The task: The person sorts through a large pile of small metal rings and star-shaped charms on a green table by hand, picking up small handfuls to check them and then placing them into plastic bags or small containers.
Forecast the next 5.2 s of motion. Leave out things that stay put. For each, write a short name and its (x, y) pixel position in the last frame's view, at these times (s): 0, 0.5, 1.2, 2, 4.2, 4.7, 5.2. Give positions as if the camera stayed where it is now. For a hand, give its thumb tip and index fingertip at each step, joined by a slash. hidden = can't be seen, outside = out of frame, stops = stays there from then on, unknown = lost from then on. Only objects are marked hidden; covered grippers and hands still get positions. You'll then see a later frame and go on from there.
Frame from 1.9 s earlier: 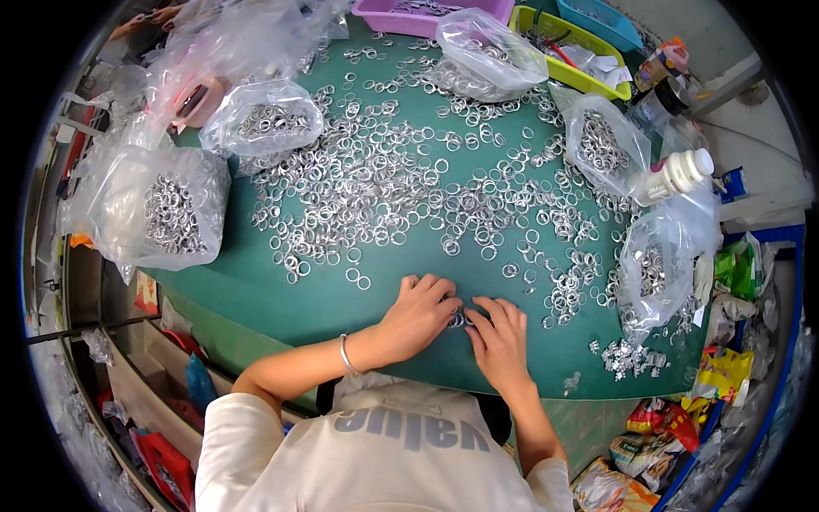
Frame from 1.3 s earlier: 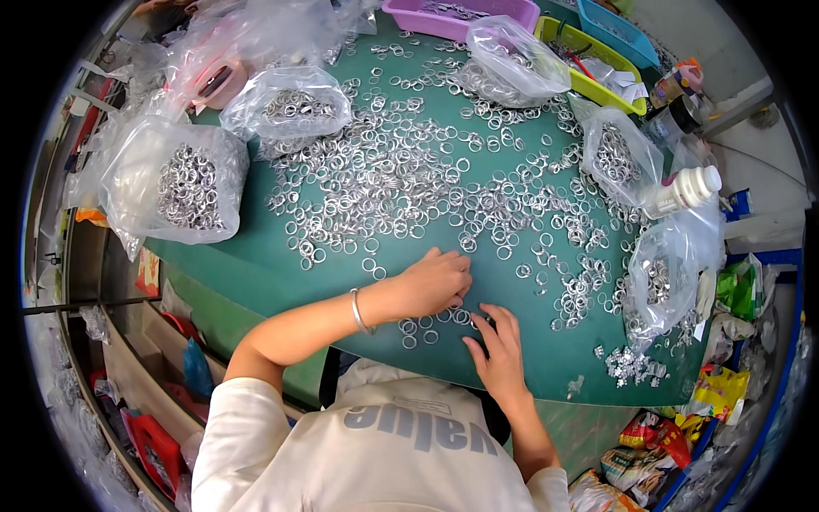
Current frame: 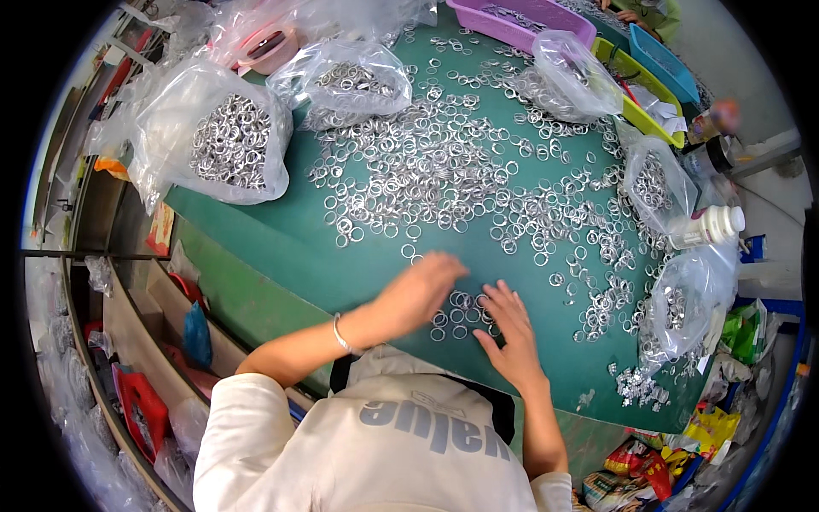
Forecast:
handful of silver rings: (462, 315) (440, 324) (393, 363) (587, 166) hidden hidden hidden
left hand: (442, 287)/(465, 272) (407, 346)/(436, 365) (406, 341)/(418, 353) (581, 143)/(599, 153) (482, 281)/(491, 261) (453, 256)/(459, 232) (474, 283)/(492, 264)
right hand: (476, 330)/(484, 294) (427, 353)/(416, 312) (425, 358)/(416, 348) (491, 325)/(486, 316) (504, 311)/(509, 305) (523, 298)/(531, 285) (516, 280)/(522, 272)

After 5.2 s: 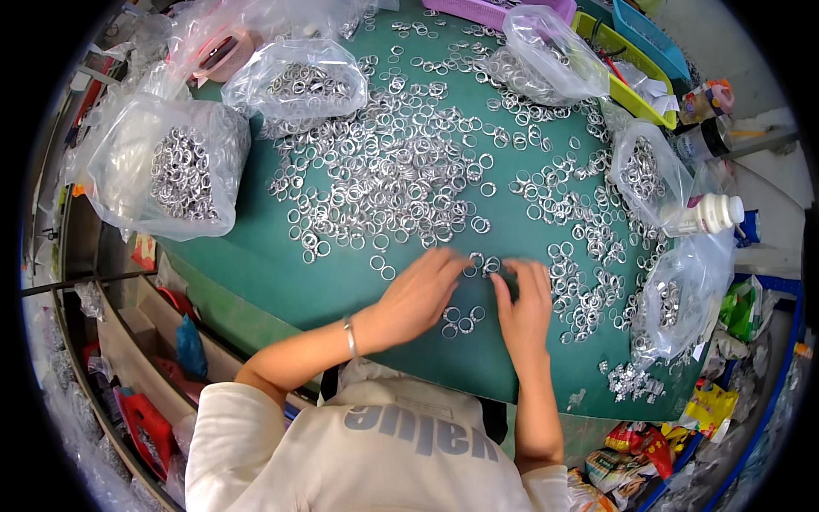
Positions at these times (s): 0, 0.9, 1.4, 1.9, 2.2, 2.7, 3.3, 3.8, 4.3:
left hand: (452, 289)/(469, 268) (425, 218)/(423, 208) (450, 312)/(465, 301) (444, 229)/(459, 214) (467, 241)/(476, 231) (464, 320)/(494, 309) (513, 303)/(521, 296) (536, 279)/(542, 272) (479, 308)/(491, 302)
right hand: (497, 282)/(503, 274) (499, 266)/(504, 252) (538, 285)/(541, 277) (531, 277)/(538, 266) (489, 325)/(494, 315) (522, 327)/(532, 315) (571, 325)/(577, 318) (554, 306)/(566, 295) (526, 299)/(537, 285)

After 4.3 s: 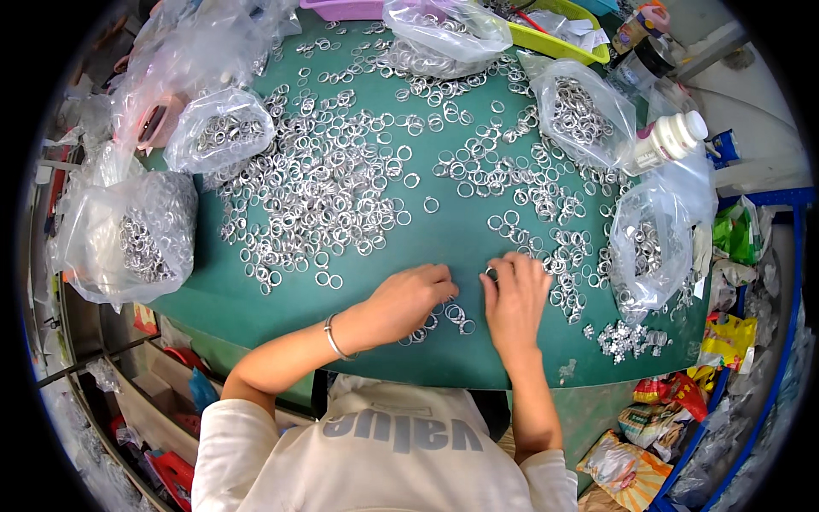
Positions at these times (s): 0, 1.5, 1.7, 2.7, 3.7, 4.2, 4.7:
left hand: (440, 300)/(452, 291) (498, 220)/(516, 214) (497, 223)/(512, 215) (513, 258)/(522, 245) (480, 308)/(497, 290) (479, 323)/(497, 310) (491, 312)/(509, 303)
right hand: (488, 280)/(495, 263) (515, 276)/(521, 266) (537, 245)/(544, 235) (532, 266)/(538, 260) (509, 310)/(517, 304) (519, 289)/(527, 285) (530, 317)/(543, 309)

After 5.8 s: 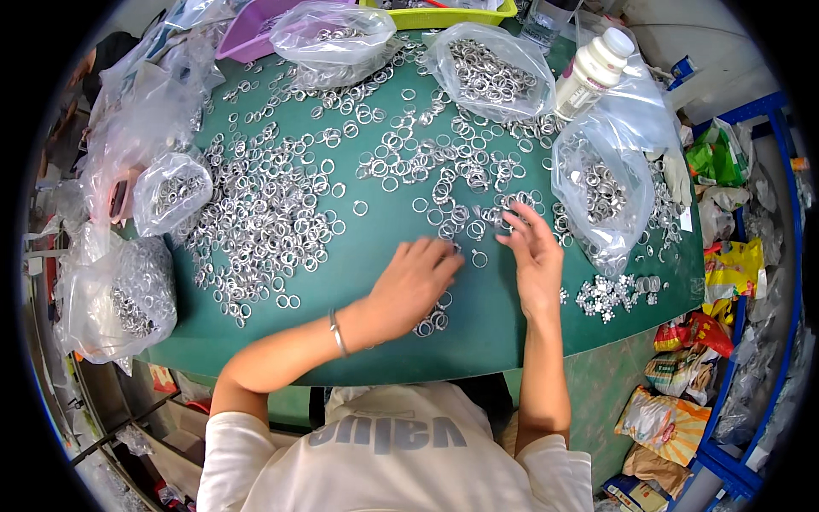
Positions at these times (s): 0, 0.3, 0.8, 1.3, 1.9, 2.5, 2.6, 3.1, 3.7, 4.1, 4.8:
left hand: (445, 286)/(459, 265) (410, 239)/(418, 224) (410, 294)/(424, 284) (435, 262)/(446, 242) (431, 209)/(435, 198) (418, 237)/(440, 215) (410, 234)/(425, 213) (404, 240)/(405, 216) (378, 269)/(378, 262) (371, 227)/(374, 217) (360, 208)/(358, 183)
right hand: (514, 233)/(517, 206) (507, 262)/(509, 247) (453, 285)/(454, 272) (497, 217)/(501, 205) (455, 217)/(462, 202) (456, 242)/(452, 229) (457, 264)/(452, 250) (431, 221)/(426, 206) (426, 230)/(421, 210) (424, 218)/(426, 211) (419, 202)/(415, 181)

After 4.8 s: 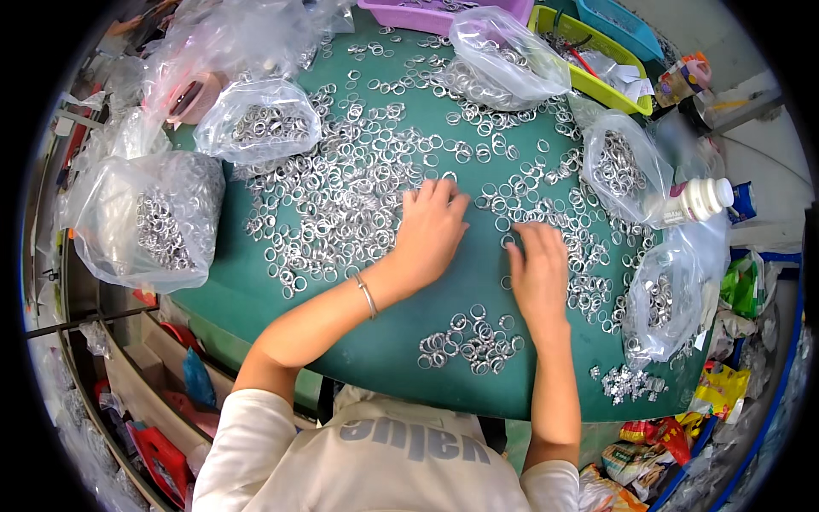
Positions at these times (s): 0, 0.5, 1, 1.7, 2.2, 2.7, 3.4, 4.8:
left hand: (457, 229)/(468, 206) (430, 218)/(446, 205) (441, 228)/(453, 207) (416, 200)/(428, 178) (429, 212)/(437, 193) (448, 209)/(468, 187) (451, 227)/(459, 208) (453, 308)/(467, 296)
right hand: (515, 248)/(521, 229) (485, 216)/(490, 187) (571, 289)/(570, 278) (515, 248)/(515, 227) (538, 217)/(552, 196) (508, 187)/(513, 169) (509, 224)/(509, 207) (520, 229)/(526, 226)

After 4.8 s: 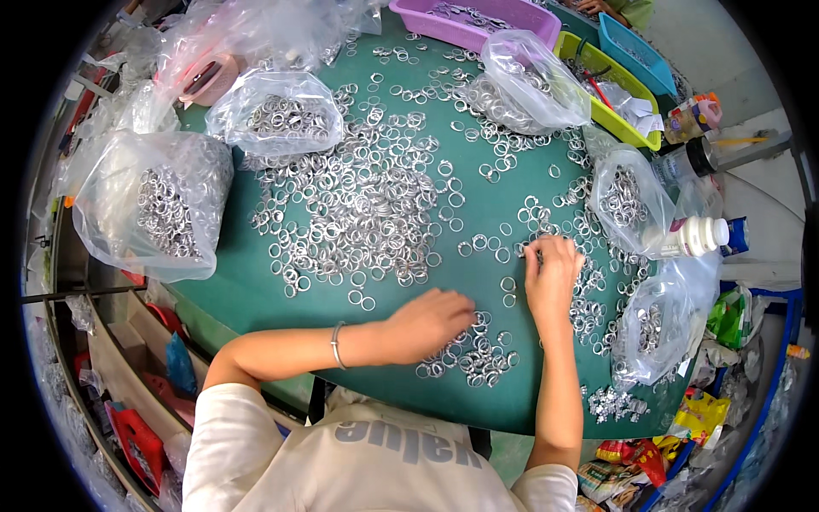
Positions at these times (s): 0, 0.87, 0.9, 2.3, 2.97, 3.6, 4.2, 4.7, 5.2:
handful of silver rings: (473, 355) (473, 355) (473, 355) (473, 355) (473, 355) (461, 369) (420, 412) (421, 404) (377, 389)
left hand: (454, 321)/(469, 310) (426, 228)/(429, 219) (424, 222)/(426, 213) (403, 407)/(421, 408) (423, 394)/(437, 397) (432, 377)/(462, 403) (429, 372)/(452, 389) (425, 374)/(434, 390) (391, 379)/(399, 389)
right hand: (525, 250)/(531, 248) (528, 279)/(532, 277) (522, 288)/(526, 287) (457, 389)/(474, 359) (514, 324)/(520, 326) (451, 399)/(474, 369) (429, 410)/(436, 396) (419, 409)/(419, 401) (457, 384)/(450, 379)

